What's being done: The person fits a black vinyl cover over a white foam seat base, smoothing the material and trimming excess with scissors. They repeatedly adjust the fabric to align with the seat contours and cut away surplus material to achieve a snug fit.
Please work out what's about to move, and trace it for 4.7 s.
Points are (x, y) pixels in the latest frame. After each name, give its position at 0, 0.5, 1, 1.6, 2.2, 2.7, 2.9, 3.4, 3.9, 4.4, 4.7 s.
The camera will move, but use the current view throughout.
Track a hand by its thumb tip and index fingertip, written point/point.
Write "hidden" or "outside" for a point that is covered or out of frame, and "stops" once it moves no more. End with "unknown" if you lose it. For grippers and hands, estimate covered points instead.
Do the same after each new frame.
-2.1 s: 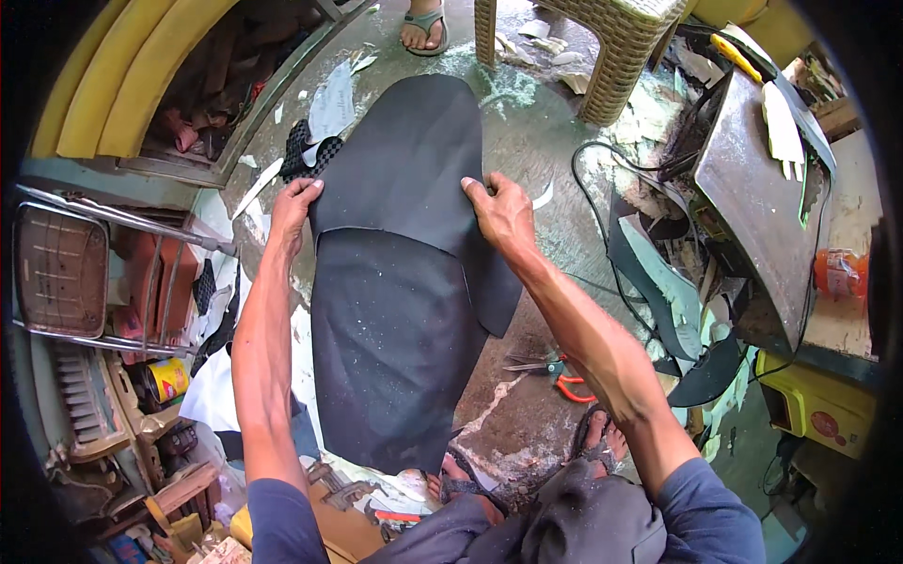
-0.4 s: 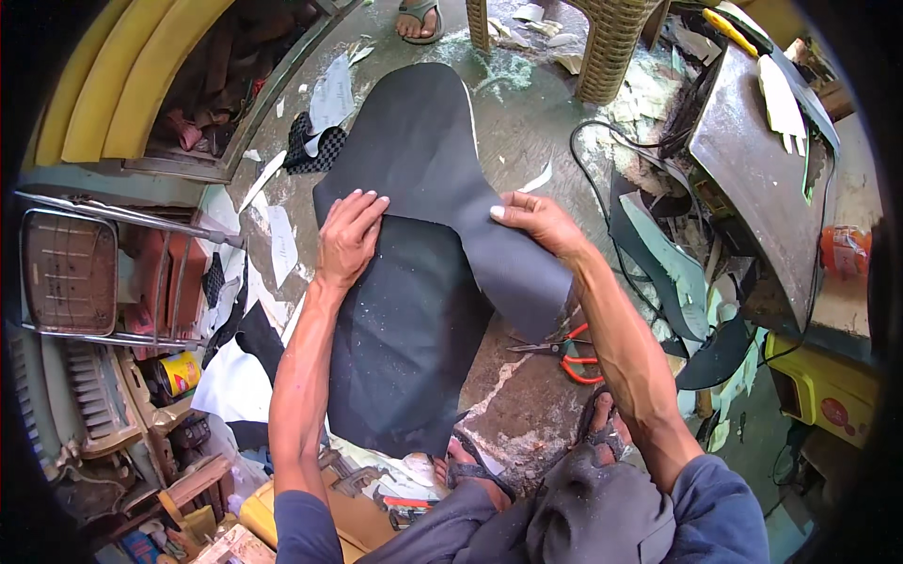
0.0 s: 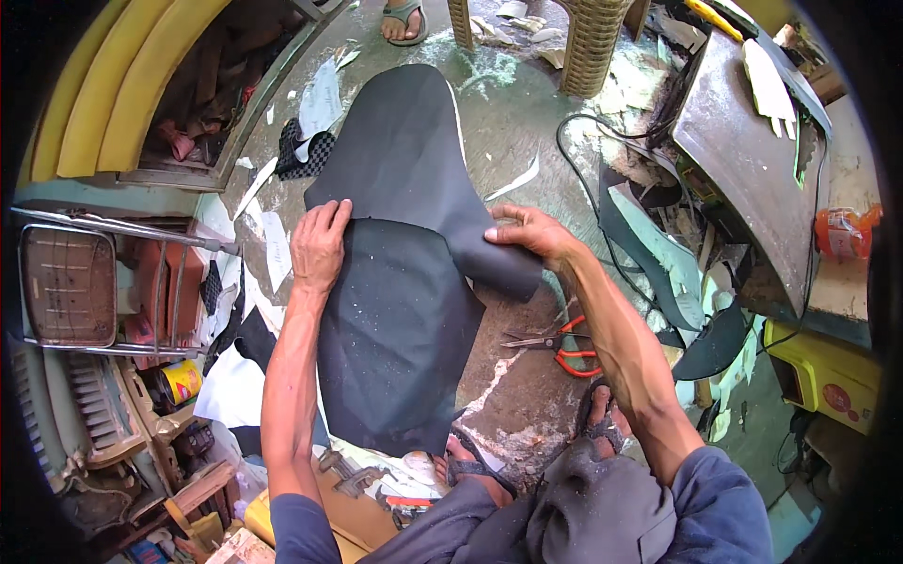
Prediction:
orange-handled scissors: (555, 343) (555, 343) (555, 343) (553, 337) (537, 358) (517, 356) (520, 363) (519, 354) (541, 328) (530, 362) (520, 350)
left hand: (337, 224)/(348, 200) (332, 229)/(331, 203) (445, 325)/(448, 287) (480, 433)/(483, 411) (489, 375)/(483, 342) (482, 367)/(476, 336) (481, 358)/(474, 331) (475, 351)/(476, 328) stops
right hand: (488, 238)/(481, 222) (509, 282)/(510, 250) (497, 286)/(512, 245) (600, 352)/(589, 329) (544, 383)/(558, 367) (516, 375)/(537, 373) (521, 385)/(543, 377) (519, 375)/(541, 371) (539, 350)/(552, 350) (528, 383)/(552, 376) (517, 375)/(537, 364)

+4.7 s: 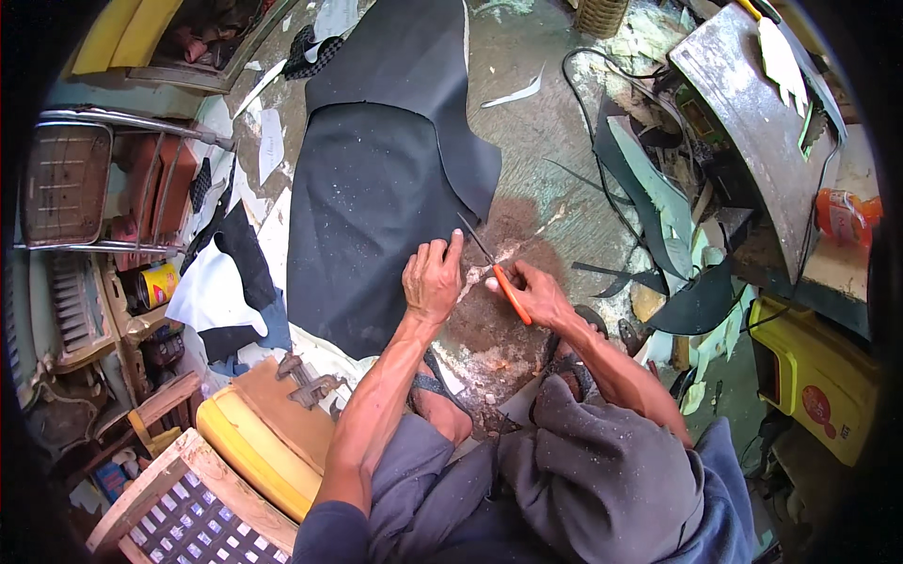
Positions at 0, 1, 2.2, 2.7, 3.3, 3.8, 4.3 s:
orange-handled scissors: (495, 265) (474, 250) (461, 228) (460, 219) (459, 201) (460, 190) (470, 187)
left hand: (451, 257)/(458, 233) (446, 262)/(455, 240) (440, 262)/(449, 245) stops
right hand: (489, 286)/(511, 283) (467, 271)/(488, 276) (455, 242)/(462, 257) (451, 232)/(459, 245) (453, 215)/(464, 231) (456, 205)/(468, 222) (464, 204)/(480, 218)

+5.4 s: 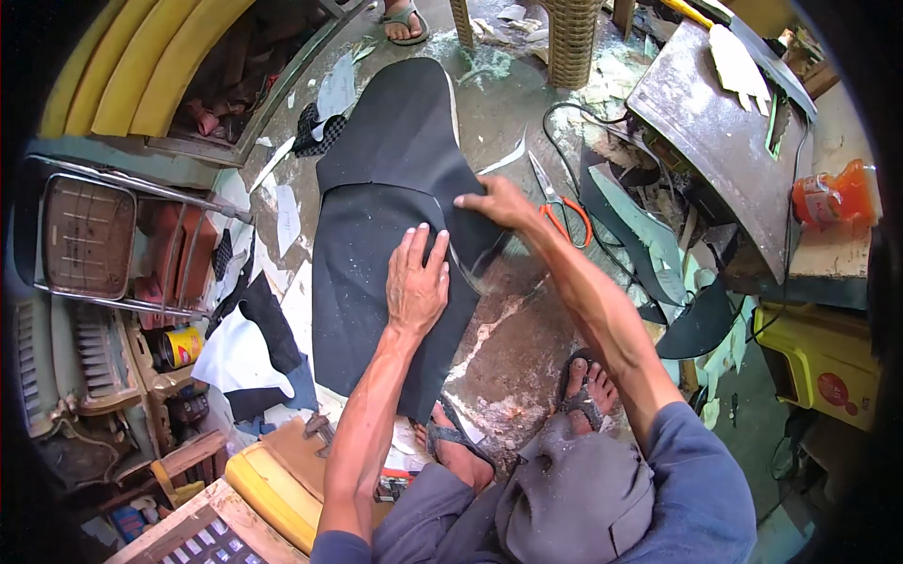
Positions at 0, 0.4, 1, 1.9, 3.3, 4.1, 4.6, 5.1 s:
narrow black vinyl offcut strip: (487, 259) (526, 248) stops
left hand: (431, 272)/(431, 239) (433, 268)/(432, 227) (434, 269)/(443, 235) (438, 273)/(450, 240) (429, 238)/(436, 194) (427, 240)/(420, 187) stops
right hand: (447, 203)/(451, 193) (463, 199)/(467, 191) (466, 235)/(467, 200) (477, 223)/(465, 196) (458, 276)/(455, 234) (503, 249)/(498, 222) (486, 280)/(472, 254) (467, 296)/(453, 272)

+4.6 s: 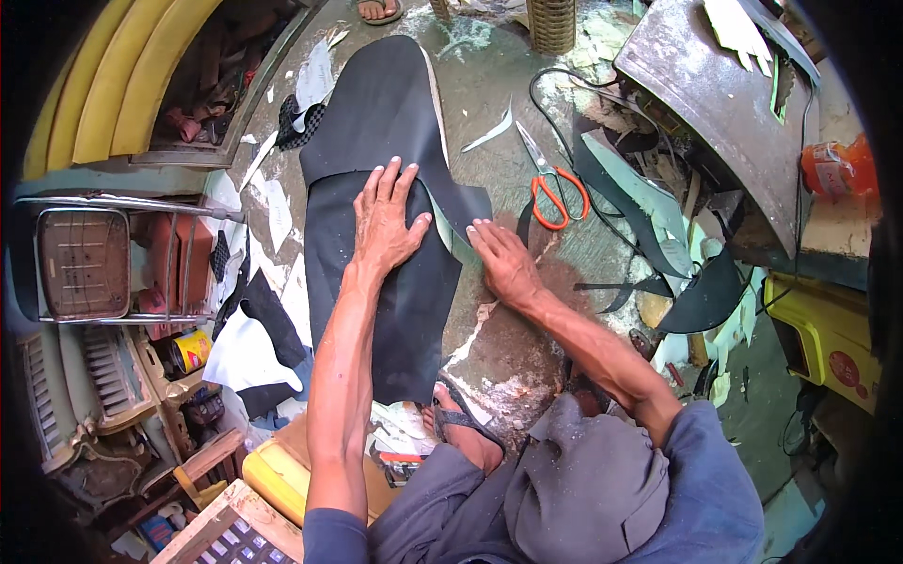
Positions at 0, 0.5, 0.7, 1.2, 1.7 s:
broad black vinyl panel: (380, 282) (380, 282) (380, 282) (337, 251) (286, 276)
left hand: (423, 217)/(413, 166) (421, 218)/(412, 166) (434, 258)/(419, 210) (385, 305)/(391, 274) (320, 347)/(295, 306)
right hand: (489, 256)/(473, 230) (471, 273)/(455, 249) (486, 250)/(467, 227) (414, 232)/(431, 220) (311, 247)/(337, 248)

